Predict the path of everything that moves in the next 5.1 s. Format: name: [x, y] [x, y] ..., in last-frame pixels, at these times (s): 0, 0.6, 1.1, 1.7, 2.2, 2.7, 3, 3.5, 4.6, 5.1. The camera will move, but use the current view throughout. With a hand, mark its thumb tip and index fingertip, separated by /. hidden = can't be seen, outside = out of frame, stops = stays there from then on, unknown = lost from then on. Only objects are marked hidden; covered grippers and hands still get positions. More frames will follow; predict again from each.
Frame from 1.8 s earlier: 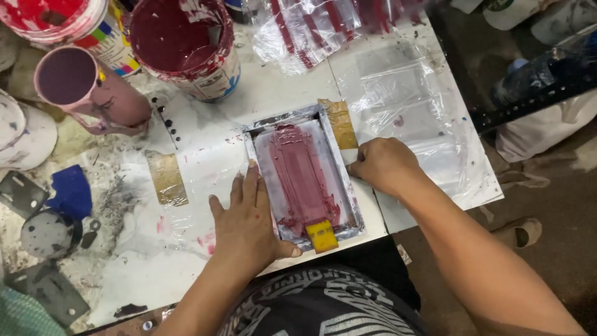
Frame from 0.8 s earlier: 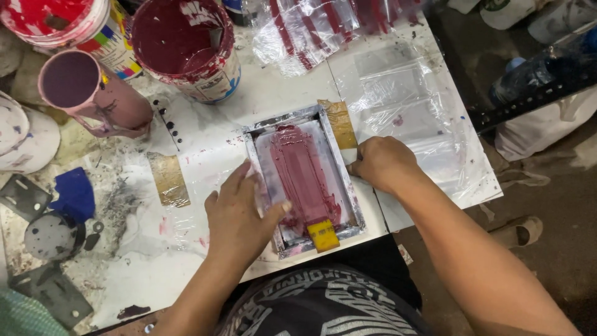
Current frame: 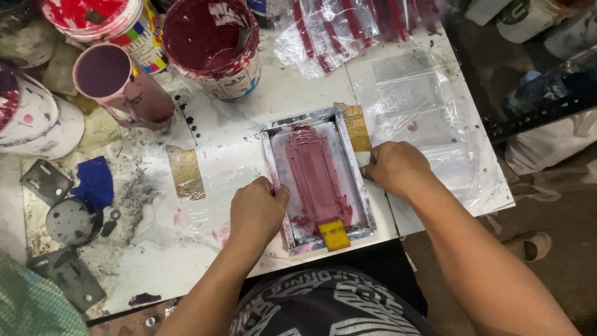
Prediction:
metal screen-printing frame with red ink: [317, 180] [318, 178] [254, 185] [258, 193] [264, 192] stops
small yellow squeegee: [334, 235] [329, 239] [271, 250] [273, 252] [278, 250] stops
left hand: [283, 195]/[274, 200] [277, 195]/[272, 197] [220, 205]/[210, 209] [221, 209]/[214, 210] [222, 208]/[216, 215] [225, 207]/[219, 216] [226, 207]/[219, 218] stops
right hand: [369, 171]/[375, 170] [369, 171]/[375, 171] [367, 172]/[373, 171] [362, 168]/[373, 171] [336, 238]/[333, 218] [329, 242]/[325, 225] [323, 256]/[323, 233] [322, 253]/[323, 232] stops

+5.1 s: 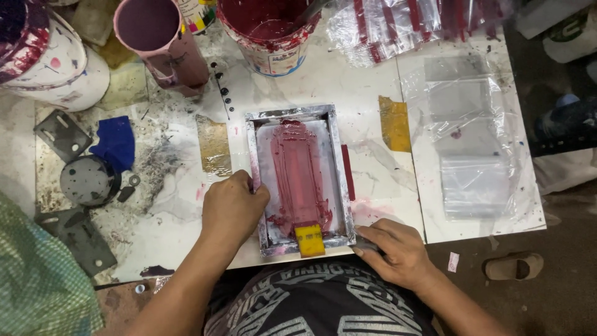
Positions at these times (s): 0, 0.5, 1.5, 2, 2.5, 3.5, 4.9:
small yellow squeegee: [310, 240] [310, 240] [310, 240] [310, 240] [310, 240] [306, 241] [289, 168]
left hand: [257, 189]/[248, 202] [259, 189]/[249, 203] [259, 189]/[249, 200] [264, 188]/[251, 196] [266, 191]/[253, 157] [291, 253]/[260, 178] [278, 260]/[257, 190]
right hand: [355, 248]/[357, 229] [355, 247]/[357, 229] [354, 246]/[357, 229] [354, 249]/[357, 229] [352, 250]/[349, 233] [307, 269]/[312, 240] [289, 179]/[293, 176]

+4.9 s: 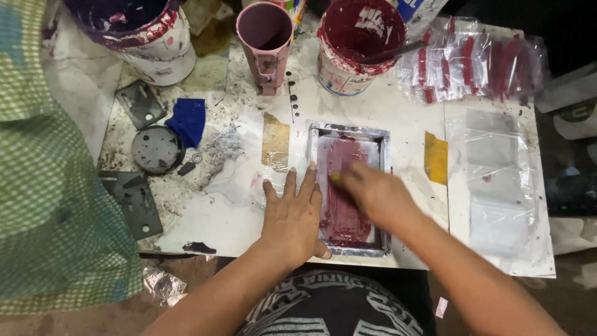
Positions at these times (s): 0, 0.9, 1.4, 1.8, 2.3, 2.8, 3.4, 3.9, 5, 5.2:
small yellow squeegee: [340, 177] [351, 169] [345, 207] [329, 214] [353, 203] [348, 189] [329, 232] [349, 154] [346, 154] [345, 213]
right hand: [346, 186]/[347, 185] [357, 169]/[357, 166] [358, 216]/[353, 213] [332, 216]/[338, 220] [357, 204]/[358, 207] [351, 195]/[349, 190] [336, 239]/[346, 245] [353, 154]/[357, 151] [349, 154]/[347, 154] [358, 223]/[352, 218]

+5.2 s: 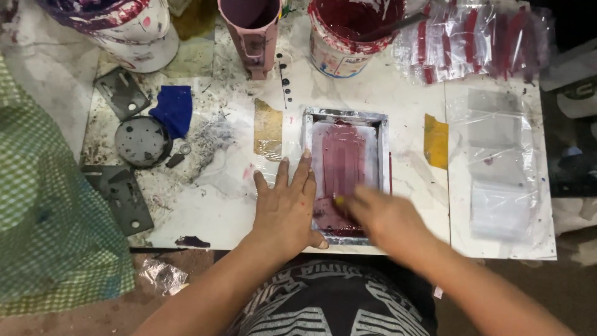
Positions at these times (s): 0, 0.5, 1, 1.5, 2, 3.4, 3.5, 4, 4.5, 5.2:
small yellow squeegee: [342, 202] [347, 132] [343, 203] [351, 224] [347, 133] [346, 139] [346, 132] [349, 175] [356, 225] [361, 206]
right hand: [355, 213]/[349, 207] [352, 135]/[351, 133] [356, 215]/[349, 211] [359, 228]/[360, 233] [350, 141]/[348, 134] [349, 142]/[347, 133] [349, 136]/[345, 130] [352, 176]/[352, 168] [360, 222]/[369, 225] [369, 208]/[368, 202]

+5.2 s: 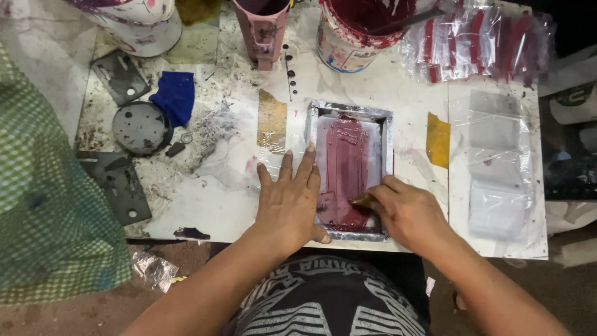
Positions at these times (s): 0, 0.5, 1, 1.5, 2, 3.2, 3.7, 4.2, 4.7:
small yellow squeegee: [364, 201] [361, 218] [357, 160] [350, 128] [350, 195] [347, 211] [355, 203] [348, 222] [351, 229]
left hand: [325, 241]/[313, 172] [326, 241]/[315, 171] [326, 242]/[314, 171] [326, 241]/[313, 171] [326, 241]/[314, 171] [326, 241]/[314, 171] [324, 241]/[313, 172] [329, 241]/[315, 164] [330, 221]/[316, 163]
right hand: [372, 203]/[370, 197] [369, 219]/[370, 219] [366, 160]/[365, 154] [358, 132]/[359, 126] [359, 210]/[356, 206] [361, 219]/[358, 218] [368, 213]/[363, 202] [360, 236]/[351, 226] [394, 225]/[397, 203]

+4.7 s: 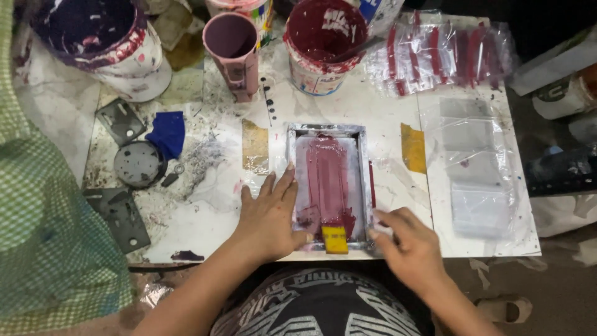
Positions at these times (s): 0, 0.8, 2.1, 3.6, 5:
metal screen-printing frame with red ink: [327, 188] [330, 190] [281, 187] [274, 187] [281, 189]
small yellow squeegee: [335, 239] [335, 239] [286, 247] [277, 241] [282, 242]
left hand: [313, 233]/[297, 180] [304, 187]/[283, 189] [247, 189]/[236, 192] [237, 186]/[227, 190] [243, 185]/[234, 194]
right hand: [372, 232]/[374, 211] [413, 195]/[409, 191] [411, 196]/[409, 193] stops

